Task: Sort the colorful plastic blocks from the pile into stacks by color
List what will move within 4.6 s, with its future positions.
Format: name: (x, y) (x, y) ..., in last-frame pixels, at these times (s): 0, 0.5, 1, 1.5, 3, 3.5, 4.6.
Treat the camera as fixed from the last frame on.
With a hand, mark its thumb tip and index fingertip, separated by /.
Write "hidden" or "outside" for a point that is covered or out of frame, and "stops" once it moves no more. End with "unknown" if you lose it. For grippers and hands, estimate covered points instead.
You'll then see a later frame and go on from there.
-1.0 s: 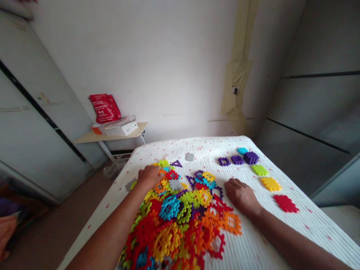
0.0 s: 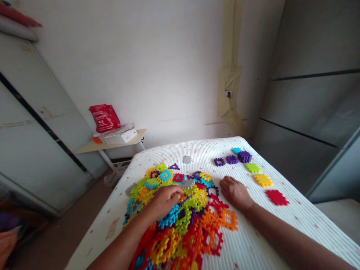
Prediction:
solid light blue square block: hidden (183, 179) (184, 171) (195, 185) hidden (236, 152) hidden
left hand: (178, 194)/(183, 193) (179, 182)/(185, 178) (182, 172)/(183, 165) (192, 182)/(193, 176) (181, 202)/(185, 198) (179, 199)/(183, 193) (172, 196)/(174, 187)
right hand: (223, 185)/(223, 190) (223, 185)/(223, 189) (222, 185)/(223, 189) (202, 192)/(200, 179) unknown

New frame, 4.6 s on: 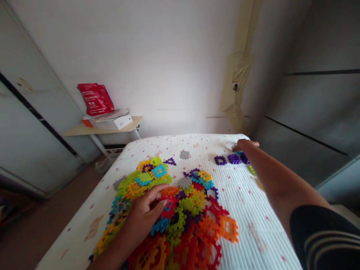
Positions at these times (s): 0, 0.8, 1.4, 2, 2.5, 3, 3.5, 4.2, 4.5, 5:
light blue square block with hole: (159, 171) (159, 171) (159, 171) (159, 171) (161, 172) (163, 191) (165, 204) (169, 208) (207, 151) (229, 151)
left hand: (166, 200)/(168, 187) (164, 223)/(170, 217) (154, 178)/(160, 169) (150, 174)/(164, 164) (153, 177)/(161, 168) (156, 198)/(158, 180) (163, 211)/(162, 194) (163, 209)/(162, 200) (160, 205)/(161, 195) (163, 205)/(164, 198)

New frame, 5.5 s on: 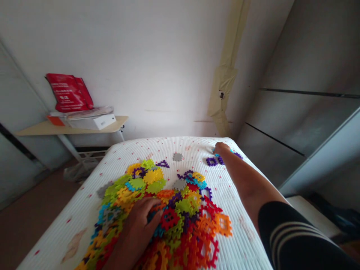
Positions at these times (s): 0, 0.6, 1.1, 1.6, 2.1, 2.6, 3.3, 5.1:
solid light blue square block: (133, 187) (133, 187) (132, 185) (142, 185) (174, 215) (173, 215) (187, 201) (227, 149)
left hand: (160, 209)/(161, 203) (143, 203)/(149, 197) (131, 189)/(132, 176) (134, 193)/(140, 172) (162, 224)/(165, 200) (163, 224)/(165, 202) (163, 223)/(165, 203) unknown
right hand: (214, 155)/(217, 149) (205, 149)/(207, 145) (224, 194)/(221, 193) (222, 194)/(221, 197) (181, 235)/(173, 205) (174, 228)/(165, 203) (194, 211)/(184, 192) (223, 150)/(226, 144)

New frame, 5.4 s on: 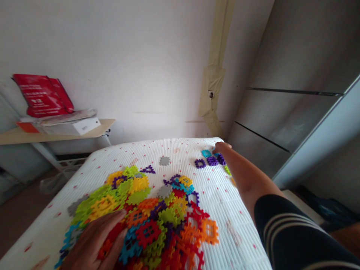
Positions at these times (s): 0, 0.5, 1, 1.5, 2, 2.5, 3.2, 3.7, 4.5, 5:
solid yellow square block: (139, 183) (139, 183) (139, 183) (139, 183) (139, 184) (150, 230) (162, 266) (190, 257) (248, 188) (249, 190)
solid yellow square block: hidden hidden hidden hidden hidden hidden (156, 262) (166, 269) (164, 263) (164, 262)
left hand: (120, 236)/(122, 216) (121, 232)/(123, 216) (107, 212)/(116, 202) (134, 190)/(139, 179) (135, 189)/(138, 187) (142, 226)/(138, 236) (156, 263)/outside (158, 269)/outside (156, 268)/outside (156, 265)/outside
right hand: (212, 154)/(216, 147) (211, 153)/(216, 148) (209, 186)/(208, 183) (217, 219)/(219, 225) (217, 218)/(218, 224) (217, 218)/(217, 223) outside/(159, 234) (183, 249)/(185, 214) (239, 183)/(244, 181) (237, 183)/(242, 181)

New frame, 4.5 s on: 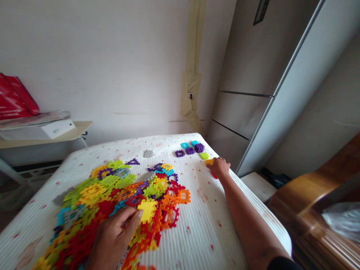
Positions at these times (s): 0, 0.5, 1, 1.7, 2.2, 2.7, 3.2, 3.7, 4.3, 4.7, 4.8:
solid yellow square block: (147, 210) (147, 210) (144, 205) (153, 218) (205, 161) (209, 162) stops
left hand: (141, 215)/(135, 227) (141, 214)/(135, 225) (136, 211)/(137, 214) (137, 218)/(144, 222) (142, 215)/(145, 211) (142, 215)/(146, 212) (139, 213)/(143, 210) (145, 195)/(152, 189) (148, 188)/(150, 191) (141, 197)/(139, 186) (142, 200)/(140, 193)
right hand: (208, 164)/(213, 163) (208, 165)/(212, 163) (199, 162)/(201, 158) (152, 244)/(146, 215) (208, 167)/(200, 157) (215, 165)/(206, 159) (215, 165)/(205, 158) (186, 186)/(185, 189) (185, 185)/(184, 188) (185, 184)/(183, 186) (181, 185)/(177, 183)

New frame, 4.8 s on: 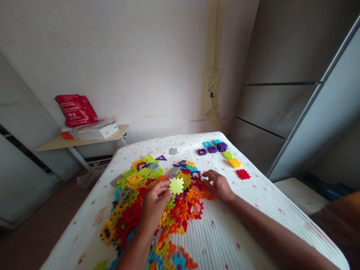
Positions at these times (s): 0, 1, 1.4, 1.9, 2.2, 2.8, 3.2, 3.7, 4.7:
solid lime green square block: (177, 185) (228, 149) (226, 153) stops
solid lime green square block: hidden hidden hidden hidden hidden hidden hidden (177, 187) (228, 150)
left hand: (172, 189)/(169, 184) (174, 189)/(171, 187) (173, 190)/(170, 188) (173, 190)/(171, 188) (172, 190)/(172, 188) (141, 176)/(146, 174) (144, 172)/(148, 172) (170, 185)/(166, 174) (179, 193)/(173, 181)
right hand: (204, 181)/(201, 179) (231, 155)/(225, 146) (231, 158)/(226, 150) unknown

